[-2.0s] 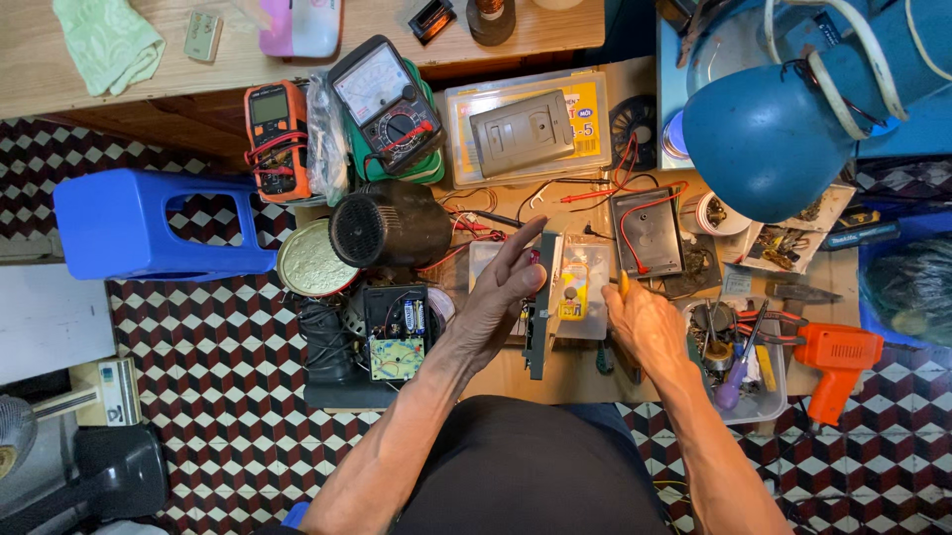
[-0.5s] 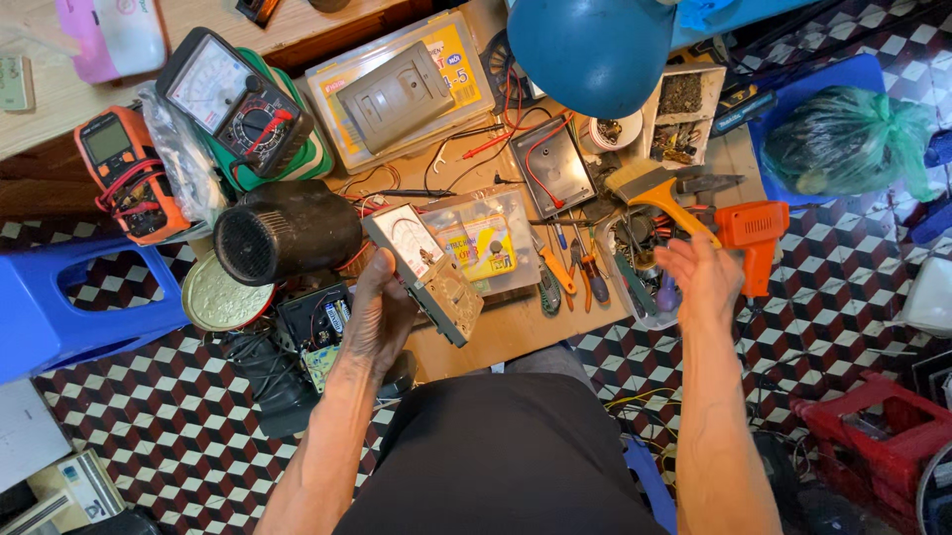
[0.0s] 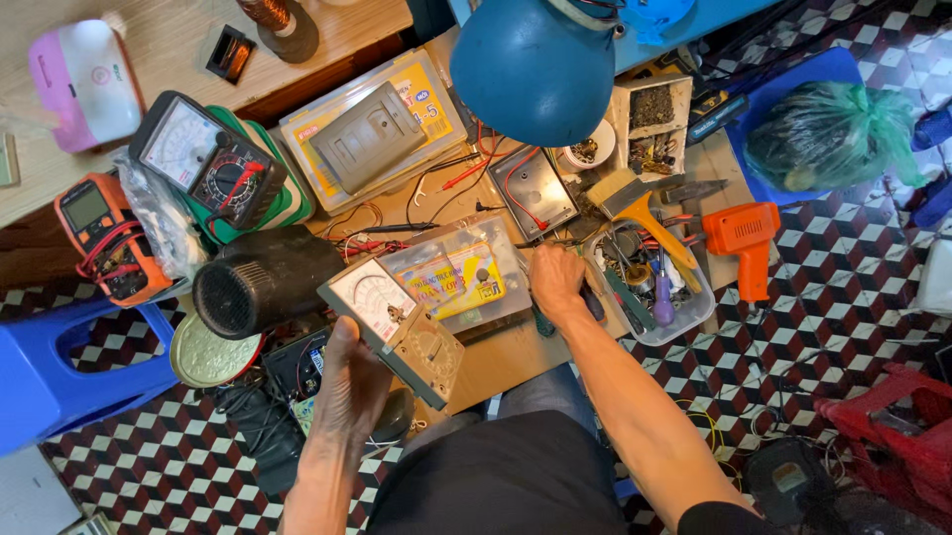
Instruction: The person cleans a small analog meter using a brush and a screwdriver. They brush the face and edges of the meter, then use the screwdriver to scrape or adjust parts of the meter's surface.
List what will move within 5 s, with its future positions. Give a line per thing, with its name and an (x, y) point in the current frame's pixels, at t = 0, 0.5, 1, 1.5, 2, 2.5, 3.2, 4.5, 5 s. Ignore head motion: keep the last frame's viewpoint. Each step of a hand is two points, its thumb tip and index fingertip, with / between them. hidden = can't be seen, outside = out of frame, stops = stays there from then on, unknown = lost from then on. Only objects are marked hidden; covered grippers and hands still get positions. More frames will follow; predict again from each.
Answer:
small grey analog meter: (393, 331) (398, 333) (448, 293) (468, 270) (468, 242) (466, 225) (459, 220) (478, 218) (478, 220)
long metal tweezers: (568, 256) (571, 253) (573, 249) (632, 247) (563, 276) (548, 248) (532, 234) (547, 239) (549, 246)
left hand: (343, 326)/(377, 288) (350, 324)/(383, 291) (396, 280)/(431, 251) (422, 261)/(439, 224) (439, 258)/(433, 218) (448, 244)/(429, 201) (451, 237)/(422, 200) (466, 231)/(448, 194) (466, 238)/(449, 203)
right hand: (538, 250)/(542, 254) (526, 253)/(544, 247) (574, 272)/(590, 272) (593, 257)/(593, 241) (508, 258)/(528, 233) (497, 241)/(510, 215) (481, 228)/(488, 207) (501, 225)/(517, 207) (507, 233)/(520, 217)

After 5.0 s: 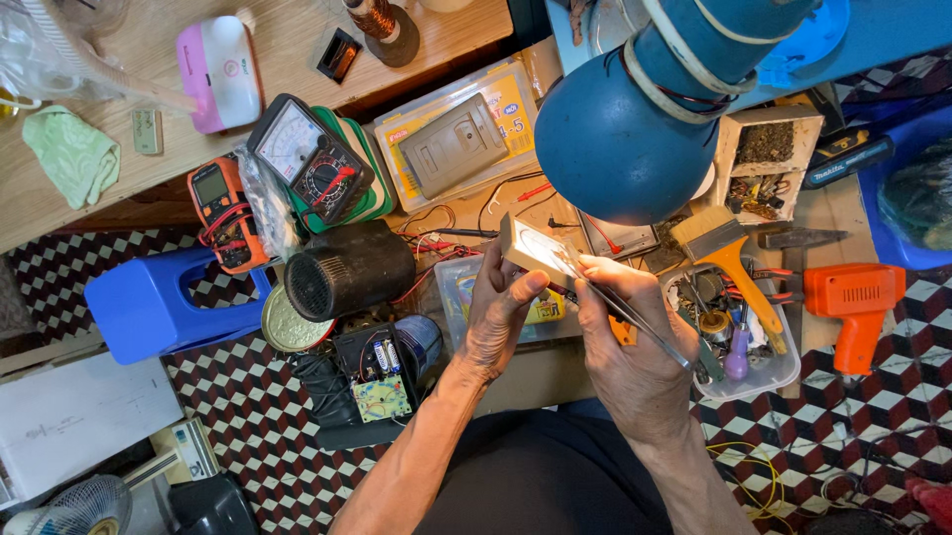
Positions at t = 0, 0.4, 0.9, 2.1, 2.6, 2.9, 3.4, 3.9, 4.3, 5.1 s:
small grey analog meter: (553, 259) (549, 261) (549, 264) (547, 264) (533, 275) (522, 272) (528, 268) (530, 265) (542, 269) (528, 258)
long metal tweezers: (625, 314) (617, 310) (619, 313) (621, 317) (678, 317) (682, 287) (683, 269) (675, 258) (671, 259) (598, 301)
left hand: (537, 283)/(526, 230) (529, 278)/(521, 228) (526, 276)/(523, 232) (525, 285)/(517, 230) (463, 255)/(526, 217) (453, 242)/(541, 218) (460, 226)/(557, 213) (467, 223)/(545, 217) (492, 248)/(535, 230) (512, 275)/(496, 229)
right hand: (581, 291)/(598, 278) (571, 290)/(589, 274) (571, 290)/(591, 277) (574, 292)/(589, 279) (616, 291)/(642, 274) (635, 282)/(651, 264) (645, 273)/(653, 249) (639, 263)/(643, 238) (629, 254)/(641, 232) (555, 277)/(563, 256)

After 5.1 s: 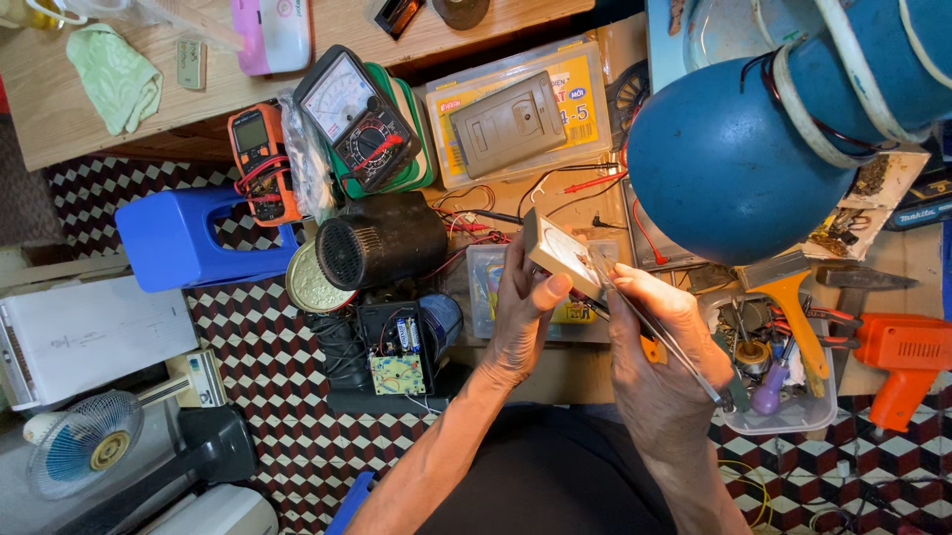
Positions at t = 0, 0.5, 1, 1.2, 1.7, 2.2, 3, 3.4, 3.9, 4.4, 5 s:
small grey analog meter: (577, 265) (581, 269) (580, 268) (578, 268) (578, 266) (578, 266) (577, 267) (575, 267) (575, 268) (575, 268) (574, 286)
long metal tweezers: (657, 333) (664, 332) (665, 330) (663, 327) (657, 328) (654, 326) (651, 325) (649, 325) (648, 327) (649, 328) (770, 329)
left hand: (561, 283)/(546, 226) (567, 288)/(544, 230) (574, 290)/(541, 227) (574, 292)/(539, 228) (574, 297)/(536, 225) (576, 297)/(538, 224) (576, 299)/(537, 224) (575, 300)/(535, 222) (576, 302)/(535, 224) (575, 304)/(535, 224) (526, 298)/(535, 234)
right hand: (612, 298)/(626, 277) (610, 301)/(627, 280) (612, 302)/(630, 282) (611, 301)/(629, 280) (606, 304)/(624, 281) (604, 301)/(622, 281) (603, 299)/(618, 276) (602, 299)/(616, 279) (599, 301)/(613, 280) (600, 303)/(614, 282) (816, 317)/(758, 302)

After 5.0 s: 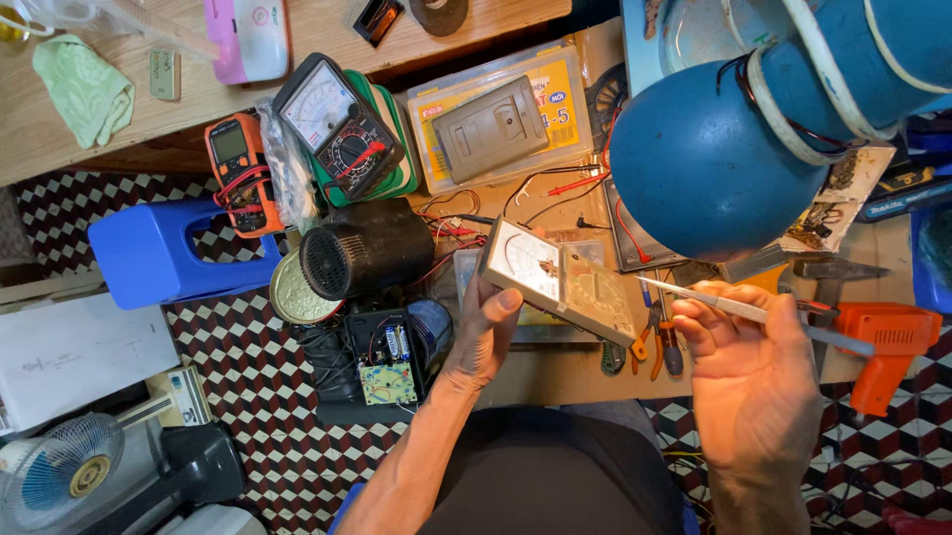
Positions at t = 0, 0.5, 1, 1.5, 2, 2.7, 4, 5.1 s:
small grey analog meter: (559, 282) (537, 315) (514, 299) (523, 300) (548, 301) (637, 266) (635, 272) (523, 290)
long metal tweezers: (751, 314) (717, 312) (680, 311) (634, 310) (588, 321) hidden hidden (582, 292)
left hand: (512, 296)/(519, 234) (460, 299)/(519, 250) (442, 262)/(550, 238) (455, 265)/(547, 239) (506, 272)/(539, 239) (532, 237)/(564, 208) (565, 262)/(567, 228) (481, 290)/(531, 250)
right hand: (795, 300)/(738, 288) (724, 315)/(726, 287) (708, 300)/(684, 296) (596, 323)/(613, 292) (546, 338)/(587, 281) (682, 303)/(639, 277) (690, 302)/(631, 285) (559, 312)/(562, 322)

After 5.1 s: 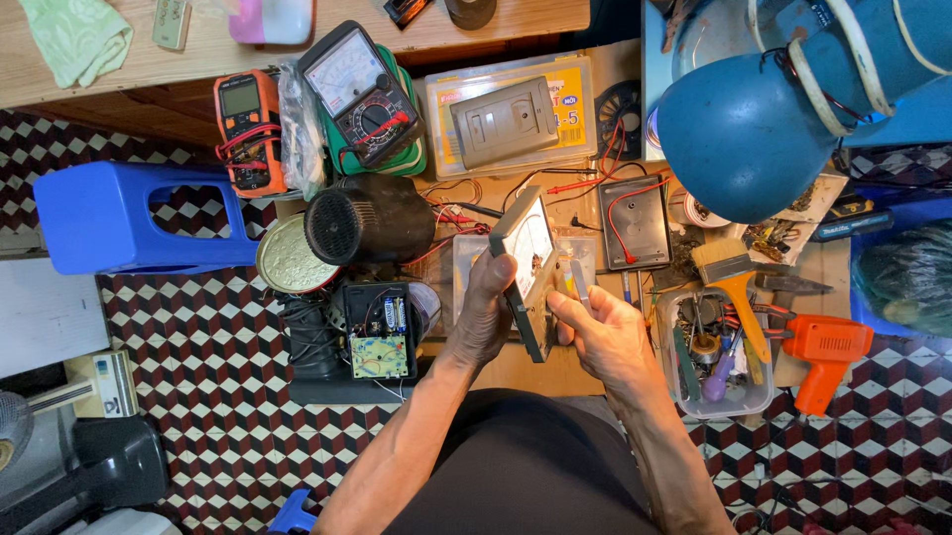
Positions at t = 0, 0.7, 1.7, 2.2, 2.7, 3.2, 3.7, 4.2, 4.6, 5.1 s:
small grey analog meter: (530, 273) (541, 281) (527, 279) (565, 271) (578, 280) (586, 295) (593, 304) (592, 286) (608, 268) (603, 267)
long metal tweezers: (580, 282) (586, 290) (667, 298) (675, 307) (672, 313) (667, 326) (665, 336) (816, 345) (772, 332) (738, 312)
left hand: (499, 265)/(535, 242) (525, 280)/(537, 226) (458, 213)/(578, 222) (507, 213)/(590, 218) (550, 235)/(576, 220) (578, 251)/(572, 207) (592, 261)/(577, 214) (560, 267)/(560, 216) (564, 266)/(551, 217) (558, 269)/(550, 228)
right hand: (559, 298)/(558, 310) (564, 306)/(563, 305) (637, 297)/(620, 297) (652, 294)/(637, 294) (661, 298)/(642, 296) (662, 301)/(637, 300) (666, 307)/(637, 310) (870, 328)/(812, 331) (760, 319)/(749, 304) (703, 303)/(731, 284)

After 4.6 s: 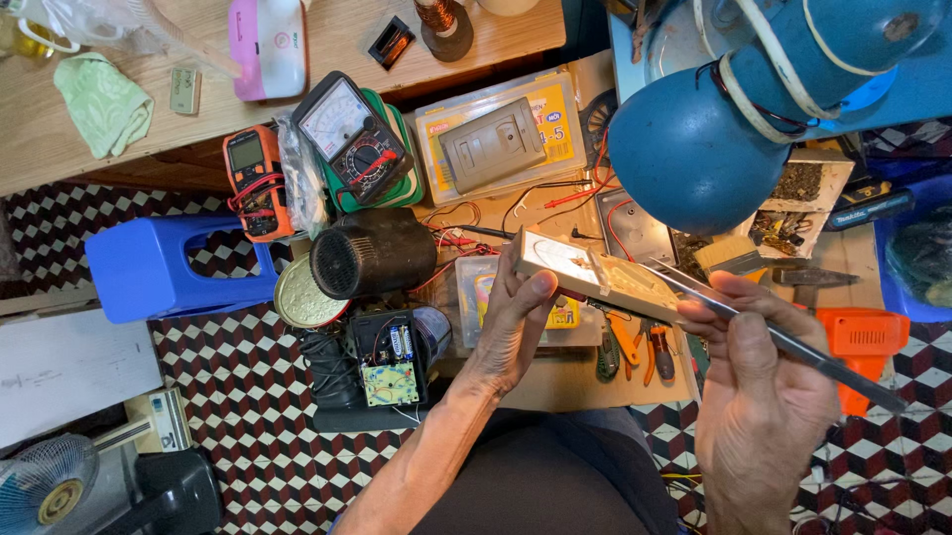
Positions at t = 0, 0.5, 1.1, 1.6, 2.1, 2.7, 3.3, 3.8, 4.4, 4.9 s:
small grey analog meter: (598, 278) (595, 277) (584, 277) (577, 280) (573, 280) stops
long metal tweezers: (766, 333) (730, 315) (670, 322) (654, 323) (642, 320) (636, 325) (626, 323) stops
left hand: (547, 281)/(540, 231) (544, 284)/(541, 241) (550, 293)/(529, 244) (550, 298)/(525, 245) (554, 301)/(522, 247) (557, 304)/(519, 242) (558, 309)/(521, 249) stops
right hand: (752, 320)/(741, 304) (692, 308)/(720, 285) (620, 313)/(640, 289) (607, 313)/(621, 292) (601, 314)/(612, 294) (595, 317)/(608, 294) (590, 314)/(599, 294) stops

